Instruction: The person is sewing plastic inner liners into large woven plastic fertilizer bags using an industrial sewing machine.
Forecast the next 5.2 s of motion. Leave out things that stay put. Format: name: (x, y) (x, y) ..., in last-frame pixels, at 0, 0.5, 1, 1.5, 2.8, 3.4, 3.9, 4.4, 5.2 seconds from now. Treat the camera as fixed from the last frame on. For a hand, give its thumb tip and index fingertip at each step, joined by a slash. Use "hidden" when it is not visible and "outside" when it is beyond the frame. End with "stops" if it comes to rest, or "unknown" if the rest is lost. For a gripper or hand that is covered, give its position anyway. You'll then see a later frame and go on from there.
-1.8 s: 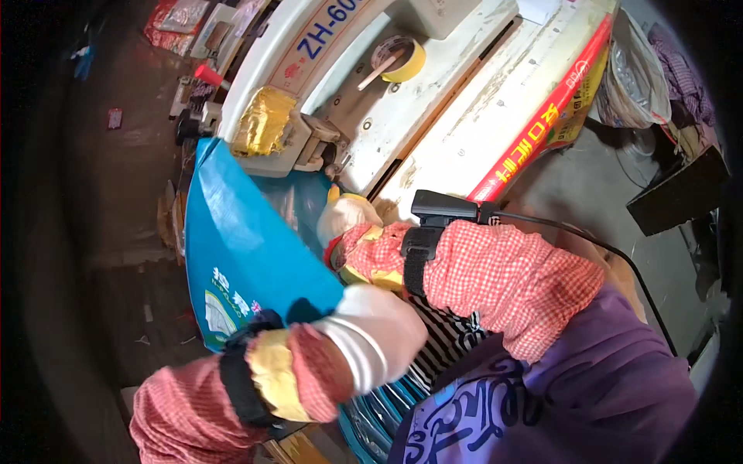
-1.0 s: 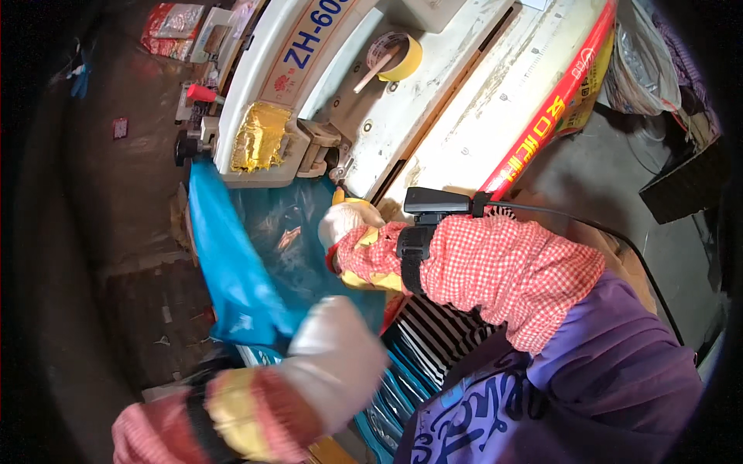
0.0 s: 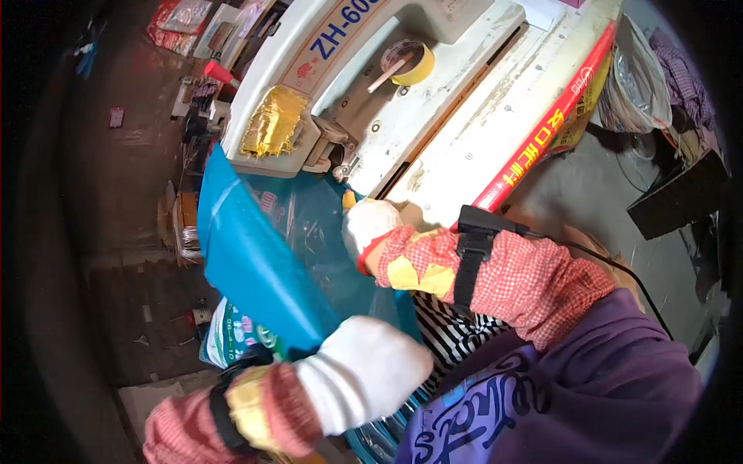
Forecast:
teal woven fertilizer bag with clear liner: (273, 267) (194, 251) (179, 320) (204, 381) (271, 420) (279, 421) (277, 416) outside (330, 460)
left hand: (402, 374)/(396, 371) (343, 209)/(341, 208) (202, 363)/(192, 359) (293, 335)/(282, 321) (362, 431)/(358, 422) (361, 443)/(358, 437) (374, 451)/(368, 444) (299, 451)/(304, 456) (426, 461)/(430, 463)
right hand: (357, 244)/(356, 236) (353, 217)/(345, 208) (323, 246)/(317, 240) (354, 290)/(336, 265) (321, 247)/(320, 232) (388, 358)/(373, 357) (373, 380)/(362, 378) (362, 285)/(336, 261) (348, 383)/(355, 375)

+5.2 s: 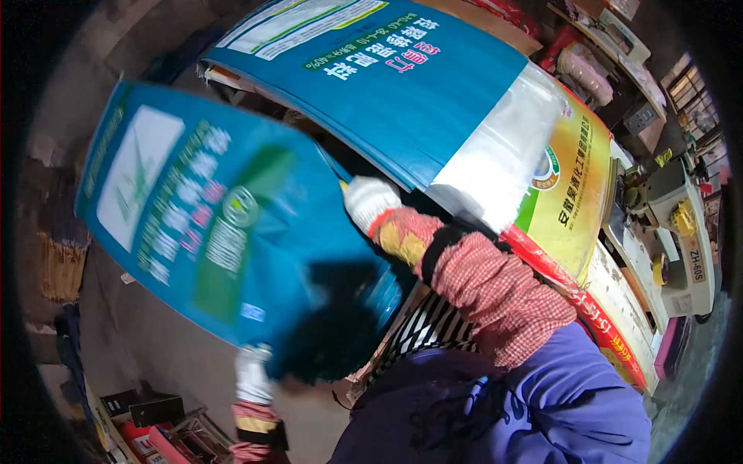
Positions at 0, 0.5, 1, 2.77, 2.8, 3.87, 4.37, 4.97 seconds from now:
teal woven fertilizer bag with clear liner: (226, 220) (305, 236) (482, 284) stops
teal woven fertilizer bag with clear liner: (377, 75) (377, 75) (377, 75) (384, 65) (386, 66) (355, 124) (328, 128) (448, 148)
left hand: (270, 346)/(269, 352) (330, 352)/(325, 358) (465, 195)/(452, 191) (407, 26)/(399, 29) (427, 39)/(419, 41) (575, 88)/(584, 87) (540, 41)/(537, 40) (662, 100)/(655, 92)
right hand: (351, 192)/(362, 196) (441, 218)/(439, 210) (443, 235)/(444, 227) (509, 112)/(510, 110) (496, 104)/(496, 95) (461, 93)/(463, 66) (424, 109)/(416, 104) (556, 299)/(547, 288)

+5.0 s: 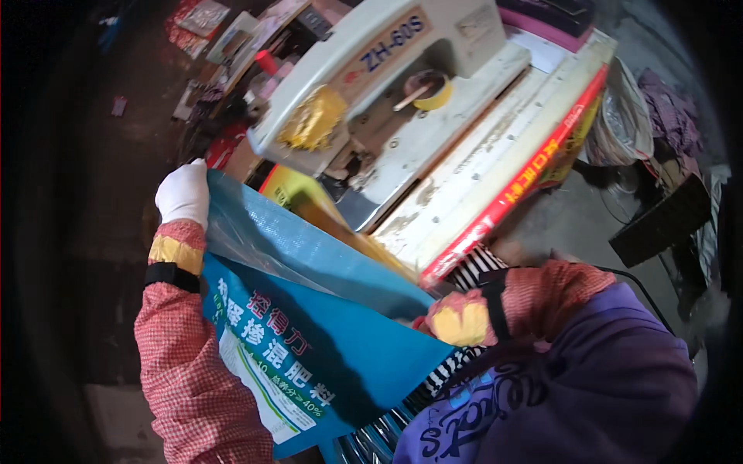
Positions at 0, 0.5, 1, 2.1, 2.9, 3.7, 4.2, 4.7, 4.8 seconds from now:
teal woven fertilizer bag with clear liner: (308, 336) (319, 334) (325, 341) (350, 292) (309, 226) (297, 254) (289, 246) (269, 237) (286, 242)
left hand: (200, 169)/(200, 170) (222, 162)/(218, 166) (217, 158)/(216, 162) (301, 164)/(296, 154) (385, 258)/(396, 251) (449, 363)/(412, 360) (438, 355)/(415, 348) (388, 322)/(372, 315) (300, 339)/(282, 329)
right hand: (399, 347)/(397, 337) (389, 281)/(388, 257) (337, 304)/(326, 290) (407, 261)/(437, 268) (370, 204)/(359, 201) (386, 324)/(384, 313) (365, 224)/(370, 225) (370, 201)/(366, 203) (375, 210)/(376, 215)

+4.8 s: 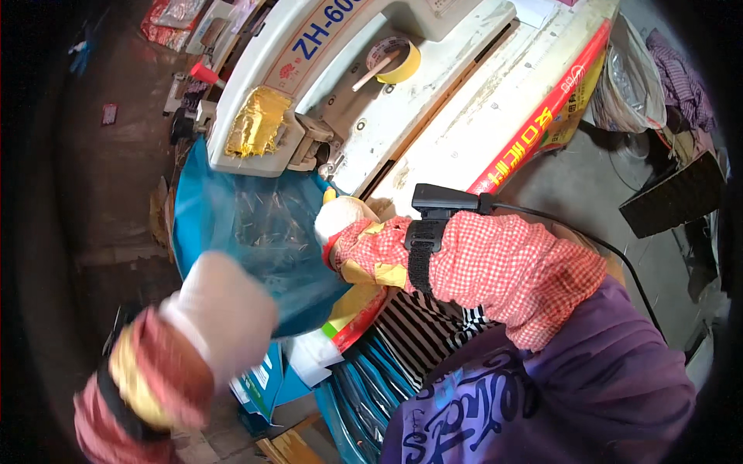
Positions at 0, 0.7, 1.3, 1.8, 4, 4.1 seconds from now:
teal woven fertilizer bag with clear liner: (255, 249) (249, 263) (248, 249) (299, 271) (214, 247) (211, 247)
left hand: (269, 349)/(254, 340) (352, 371)/(347, 368) (347, 356)/(334, 357) (339, 212)/(327, 188) (285, 222)/(288, 225) (283, 242)/(285, 244)
right hand: (349, 199)/(349, 206) (369, 213)/(346, 226) (380, 180)/(387, 184) (390, 243)/(386, 231) (315, 235)/(311, 212) (318, 235)/(306, 212)

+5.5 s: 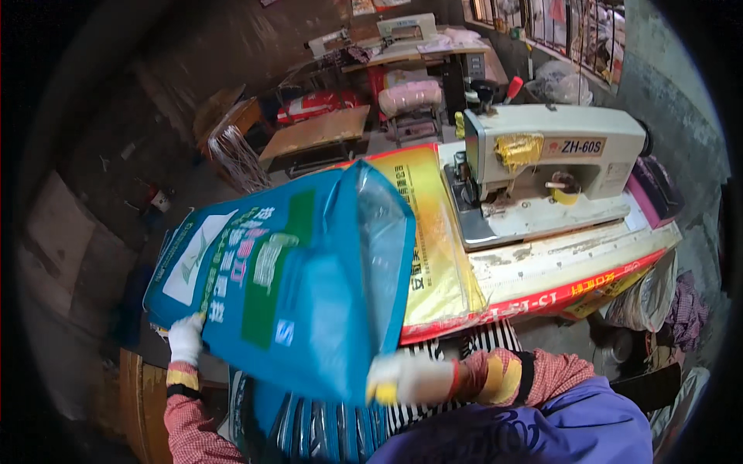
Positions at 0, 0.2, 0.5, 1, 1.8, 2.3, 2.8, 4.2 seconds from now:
teal woven fertilizer bag with clear liner: (284, 273) (266, 310) (276, 310) (300, 297) (363, 295) (378, 295) (347, 318) (336, 340)
left hand: (198, 324)/(201, 322) (189, 351)/(188, 350) (201, 352)/(203, 347) (195, 340)/(191, 339) (390, 195)/(378, 202) (400, 217)/(390, 213) (317, 433)/(302, 427) (331, 453)/(329, 438)
right hand: (383, 395)/(372, 399) (387, 313)/(374, 297) (338, 246)/(342, 237) (430, 233)/(446, 221) (434, 313)/(439, 304) (418, 311)/(414, 307) (432, 339)/(415, 331) (462, 265)/(453, 244)

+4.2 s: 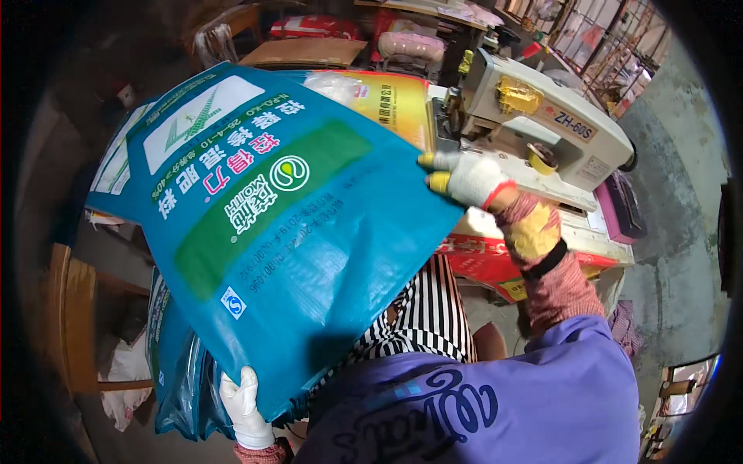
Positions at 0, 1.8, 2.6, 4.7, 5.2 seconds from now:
teal woven fertilizer bag with clear liner: (284, 209) (211, 330) (233, 334) stops
teal woven fertilizer bag with clear liner: (110, 168) (110, 168) (206, 148) (186, 192) (222, 143)
left hand: (245, 370)/(245, 352) (288, 415)/(289, 425) (273, 163)/(263, 159) (281, 104)/(294, 102) outside
right hand: (433, 182)/(428, 162) (299, 255)/(299, 251) (311, 281)/(312, 276) (219, 171)/(220, 153) (284, 227)/(293, 234)

